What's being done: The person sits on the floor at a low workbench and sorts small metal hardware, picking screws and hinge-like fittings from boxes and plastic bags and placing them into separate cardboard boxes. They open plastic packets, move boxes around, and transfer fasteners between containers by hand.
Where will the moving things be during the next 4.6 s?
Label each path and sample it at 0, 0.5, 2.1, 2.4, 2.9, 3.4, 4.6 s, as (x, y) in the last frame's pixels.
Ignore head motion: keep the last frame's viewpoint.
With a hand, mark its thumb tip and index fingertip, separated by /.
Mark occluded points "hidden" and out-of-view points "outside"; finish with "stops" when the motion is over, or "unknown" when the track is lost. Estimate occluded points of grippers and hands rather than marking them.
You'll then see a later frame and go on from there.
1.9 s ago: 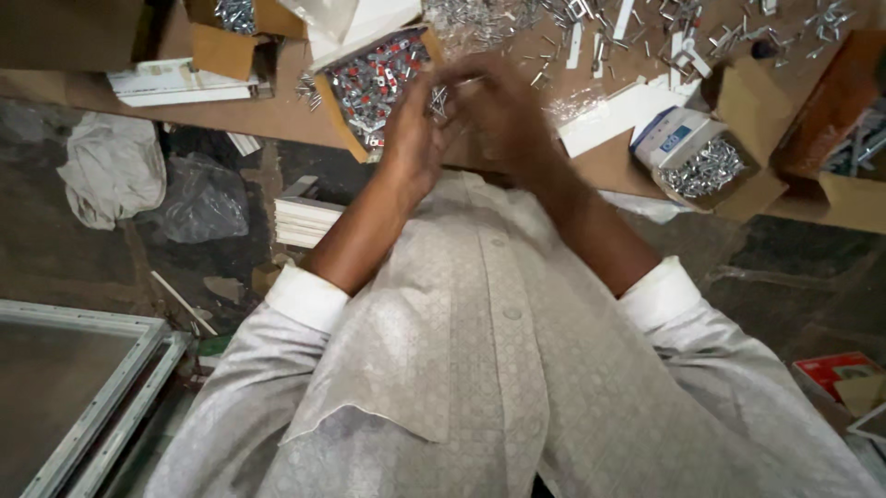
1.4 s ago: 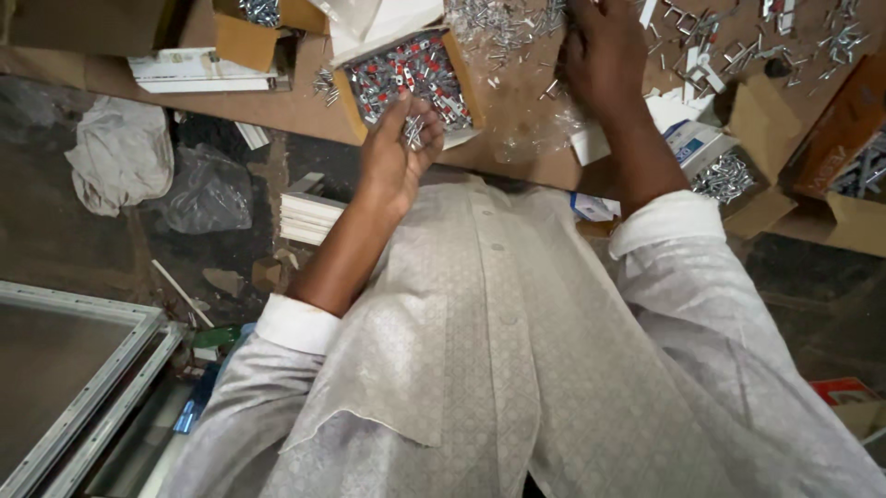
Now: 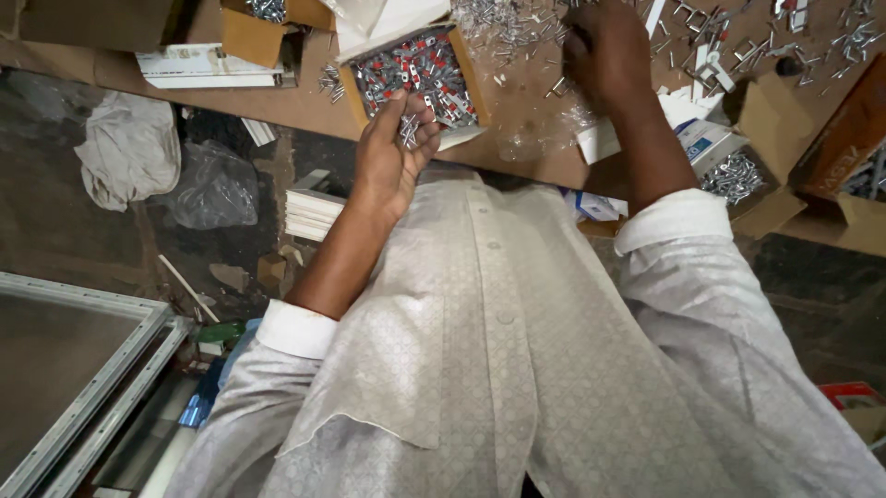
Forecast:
left hand: (397, 96)/(414, 106) (395, 96)/(417, 99) (357, 120)/(356, 106) (374, 121)/(372, 108) (377, 124)/(377, 113) (385, 124)/(386, 116) (389, 121)/(388, 114)
right hand: (572, 36)/(572, 19) (619, 18)/(610, 12) outside (556, 4)/outside (575, 63)/(572, 46) (553, 72)/(553, 47) (718, 29)/(725, 18)

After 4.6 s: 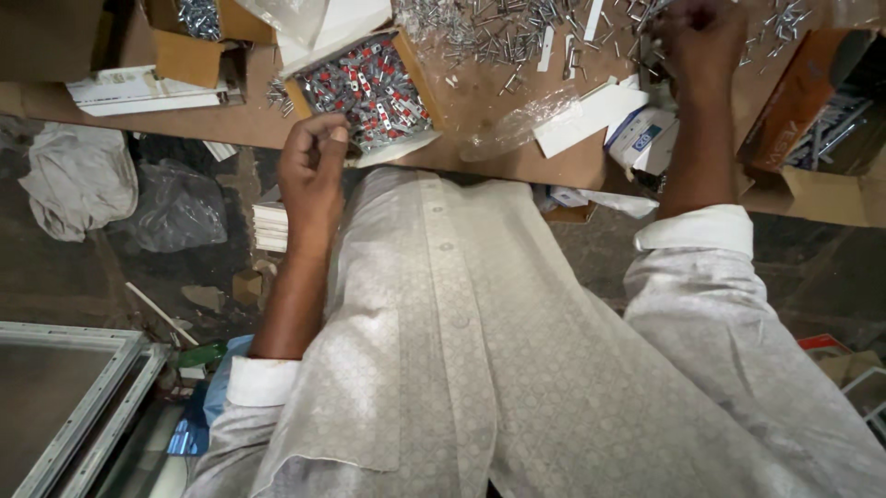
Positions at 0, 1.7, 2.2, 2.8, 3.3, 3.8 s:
right hand: (664, 14)/(670, 3) outside unknown

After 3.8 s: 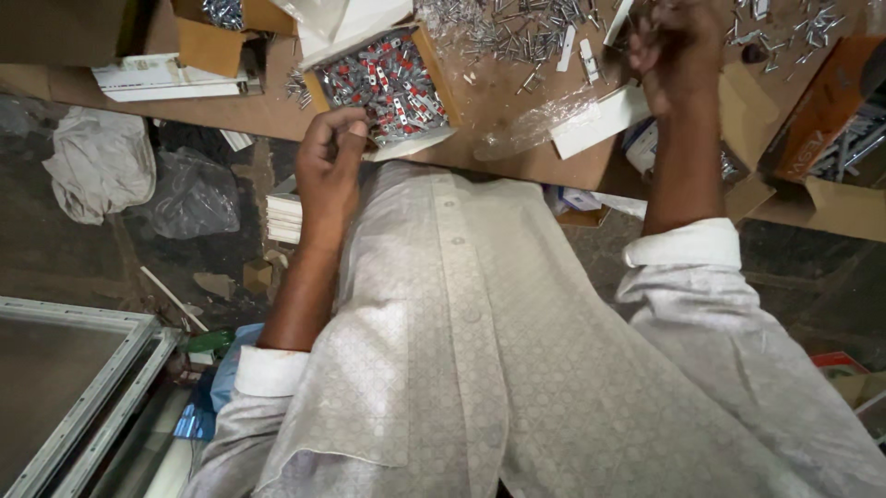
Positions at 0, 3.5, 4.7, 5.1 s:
left hand: (362, 127)/(363, 118) (383, 122)/(384, 113) (388, 127)/(389, 117) (382, 134)/(383, 124)

